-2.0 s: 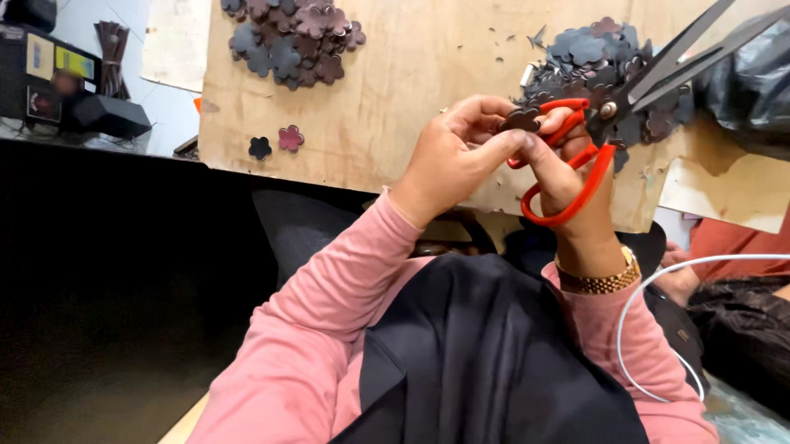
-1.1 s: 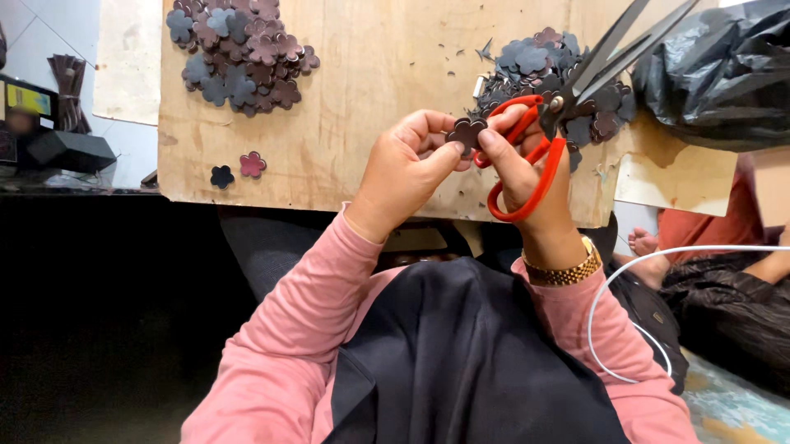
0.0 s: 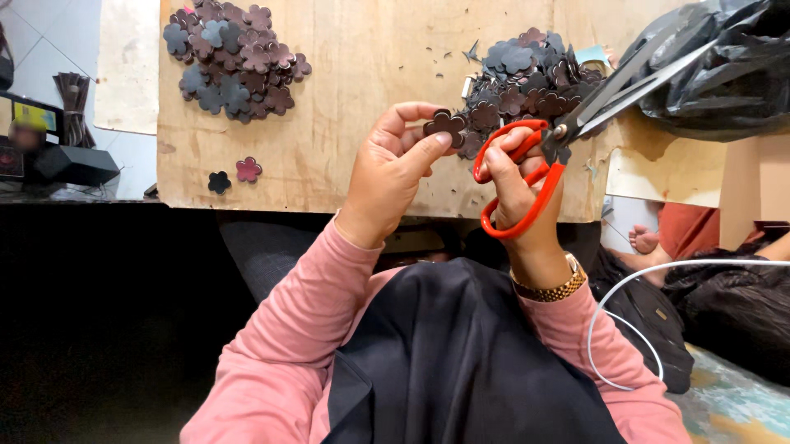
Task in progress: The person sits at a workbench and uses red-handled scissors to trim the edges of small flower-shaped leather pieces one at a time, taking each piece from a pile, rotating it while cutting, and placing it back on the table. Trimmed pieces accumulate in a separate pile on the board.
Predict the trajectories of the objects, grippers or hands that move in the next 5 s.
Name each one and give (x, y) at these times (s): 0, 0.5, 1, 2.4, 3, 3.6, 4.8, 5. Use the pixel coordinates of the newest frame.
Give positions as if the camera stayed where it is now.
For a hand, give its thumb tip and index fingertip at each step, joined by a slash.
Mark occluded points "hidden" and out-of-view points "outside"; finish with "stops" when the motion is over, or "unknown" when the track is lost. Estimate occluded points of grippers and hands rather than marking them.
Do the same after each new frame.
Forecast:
red-handled scissors: (560, 133) (495, 146) (525, 158) (522, 136) (491, 150) (450, 175) stops
dark brown leather flower: (446, 128) (443, 131) (459, 156) (446, 121) (435, 132) (428, 140) (438, 156) (439, 157)
left hand: (441, 137)/(437, 118) (440, 133)/(444, 124) (452, 157)/(459, 154) (440, 127)/(447, 114) (424, 129)/(427, 124) (420, 138)/(418, 125) (432, 149)/(425, 142) (433, 151)/(426, 144)
right hand: (492, 149)/(503, 143) (450, 172)/(459, 168) (460, 171)/(470, 168) (471, 160)/(475, 153) (446, 186)/(444, 166) (416, 220)/(416, 186) (420, 217)/(419, 197) (420, 215)/(419, 196)

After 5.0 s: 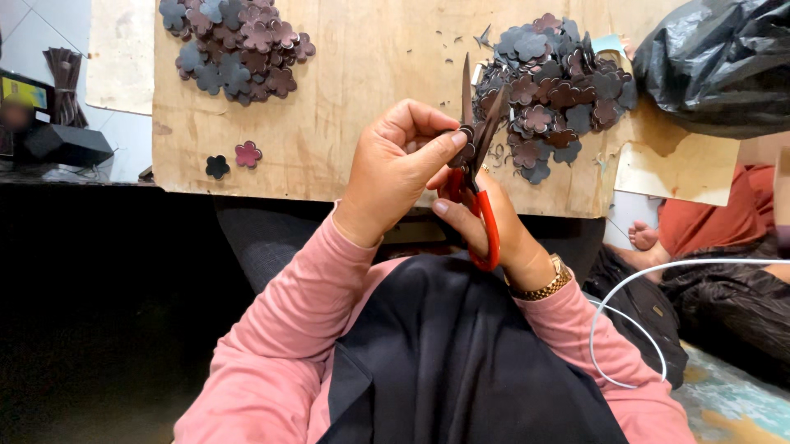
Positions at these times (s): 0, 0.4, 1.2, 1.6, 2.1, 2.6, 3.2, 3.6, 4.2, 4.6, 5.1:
red-handled scissors: (472, 168) (471, 168) (468, 166) (464, 167) (461, 169) (458, 168) (457, 168) (455, 168) (459, 165) (457, 168) (453, 170)
dark brown leather flower: (462, 144) (464, 146) (461, 145) (447, 141) (442, 145) (435, 143) (436, 140) (430, 141) (431, 129) (427, 127) (421, 122)
left hand: (456, 137)/(449, 130) (459, 140)/(451, 135) (457, 138)/(446, 132) (448, 140)/(434, 94) (444, 142)/(427, 96) (440, 140)/(427, 93) (440, 139)/(423, 91) (439, 141)/(423, 93) (435, 134)/(435, 125) (432, 131)/(430, 113) (427, 127)/(409, 89)
right hand: (437, 206)/(436, 185) (438, 202)/(439, 188) (444, 187)/(441, 194) (454, 191)/(442, 195) (455, 203)/(439, 198) (452, 200)/(442, 206) (452, 202)/(438, 198) (453, 201)/(442, 207) (453, 198)/(445, 206) (449, 197)/(448, 211) (446, 200)/(446, 213)

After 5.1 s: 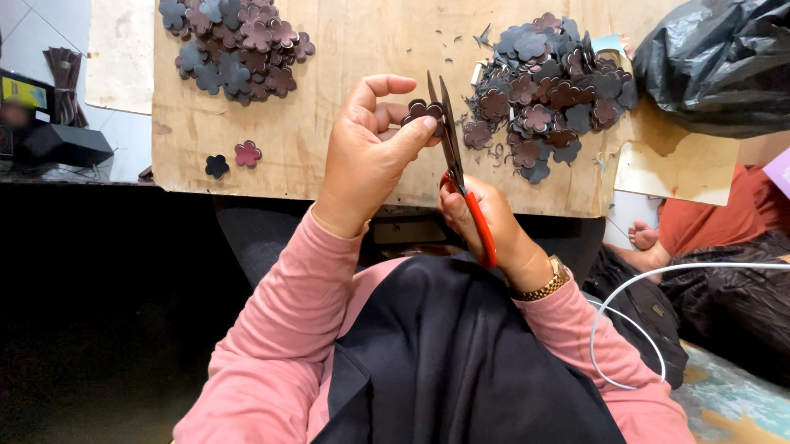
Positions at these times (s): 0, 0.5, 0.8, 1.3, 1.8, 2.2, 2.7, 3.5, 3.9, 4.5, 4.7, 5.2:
red-handled scissors: (454, 165) (453, 169) (452, 170) (462, 167) (581, 162) (737, 372) (607, 223) (527, 131) (459, 160) (456, 164) (456, 162) (447, 161)
dark brown leather flower: (423, 117) (421, 114) (423, 114) (421, 109) (422, 111) (431, 117) (431, 118) (434, 112) (439, 126) (444, 142) stops
left hand: (429, 122)/(411, 84) (427, 121)/(405, 80) (423, 120)/(403, 79) (419, 114)/(403, 77) (420, 116)/(407, 83) (428, 124)/(417, 91) (429, 125)/(417, 92) (430, 117)/(431, 96) (434, 125)/(431, 114) (439, 133)/(428, 131) (440, 134)/(426, 134) (434, 135)/(421, 135)
right hand: (448, 195)/(447, 208) (445, 197)/(445, 208) (442, 201)/(446, 207) (461, 200)/(452, 208) (539, 248)/(531, 233) outside/(670, 423) outside (471, 160)/(475, 175) (435, 204)/(430, 173) (434, 204)/(427, 183) (440, 198)/(429, 186) (435, 195)/(425, 190)

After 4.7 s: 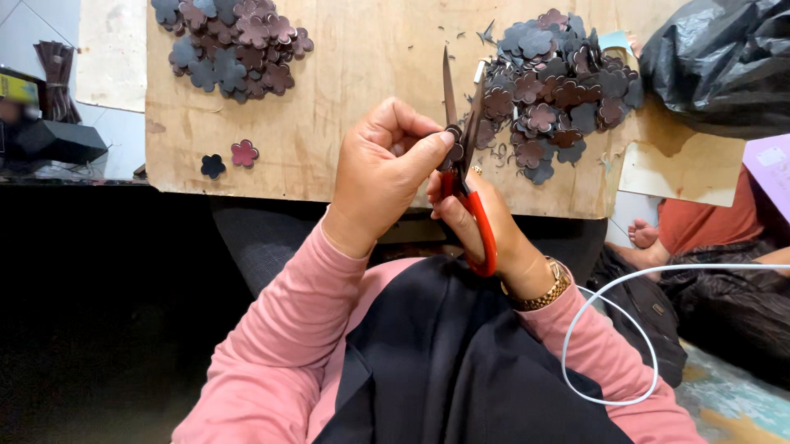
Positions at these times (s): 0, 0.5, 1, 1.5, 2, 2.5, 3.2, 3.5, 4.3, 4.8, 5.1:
red-handled scissors: (460, 165) (452, 164) (453, 163) (453, 165) (452, 163) (450, 163) (448, 165) (447, 164) (474, 153) (543, 115) (559, 119)
dark brown leather flower: (449, 146) (444, 148) (445, 146) (440, 143) (429, 139) (423, 134) (419, 126) (416, 120) (416, 111) (457, 138) (461, 136)
left hand: (445, 137)/(431, 138) (438, 138)/(425, 138) (440, 139)/(427, 138) (438, 135)/(427, 133) (435, 131)/(427, 120) (429, 129)/(420, 110) (424, 128)/(411, 97) (419, 123)/(403, 92) (411, 118)/(403, 77) (446, 152)/(435, 80) (458, 140)/(457, 134)
right hand: (445, 202)/(432, 189) (439, 200)/(429, 193) (449, 193)/(433, 198) (449, 197)/(437, 205) (446, 194)/(440, 206) (442, 193)/(440, 207) (443, 198)/(439, 207) (443, 198)/(439, 209) (472, 185)/(443, 187) (476, 144)/(484, 133) (491, 142)/(494, 138)

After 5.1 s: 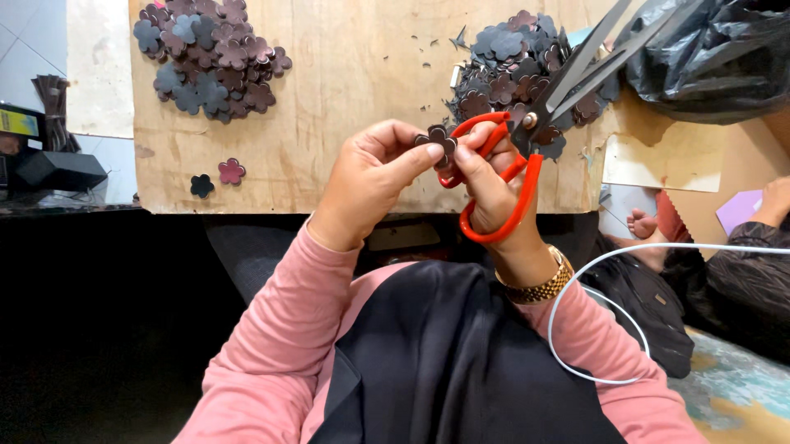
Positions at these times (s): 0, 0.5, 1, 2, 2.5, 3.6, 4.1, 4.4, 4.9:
red-handled scissors: (530, 123) (482, 146) (446, 164) (436, 177) (437, 175) (443, 179) (445, 174) stops
dark brown leather flower: (437, 146) (412, 129) (398, 122) (414, 130) (414, 125) (418, 125) stops
left hand: (433, 150)/(432, 144) (412, 133)/(410, 121) (401, 130)/(405, 128) (413, 139)/(410, 131) (414, 142)/(408, 124) (419, 137)/(406, 111) (419, 136)/(402, 111) stops
right hand: (467, 149)/(469, 145) (438, 178)/(439, 183) (417, 207)/(421, 194) (409, 221)/(411, 193) (411, 220)/(413, 192) (418, 223)/(411, 198) (416, 216)/(417, 188) (416, 211)/(415, 190) (430, 197)/(417, 199)

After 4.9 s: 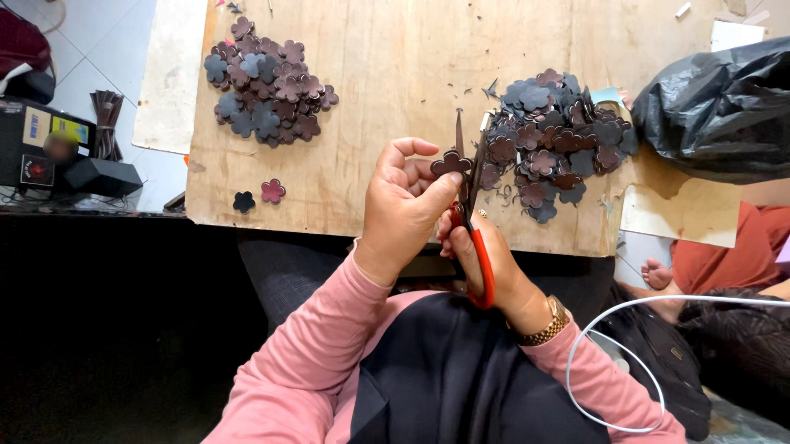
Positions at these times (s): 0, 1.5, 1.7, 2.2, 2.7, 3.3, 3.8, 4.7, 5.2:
red-handled scissors: (467, 205) (452, 212) (451, 212) (467, 216) (461, 213) (466, 211) (471, 205) (463, 208) (456, 208)
dark brown leather flower: (452, 165) (431, 174) (431, 174) (421, 166) (439, 177) (456, 188) (465, 186) (445, 186) (431, 183)
left hand: (452, 177)/(433, 151) (433, 185)/(416, 146) (432, 185)/(415, 147) (425, 170)/(426, 157) (437, 181)/(438, 160) (452, 182)/(445, 181) (459, 183)/(452, 182) (447, 181)/(443, 176) (441, 177)/(440, 171)
right hand: (455, 230)/(441, 231) (446, 242)/(444, 249) (445, 241)/(444, 248) (465, 253)/(447, 245) (449, 249)/(439, 233) (459, 243)/(439, 223) (461, 233)/(445, 231) (459, 237)/(444, 239) (447, 234)/(447, 248)

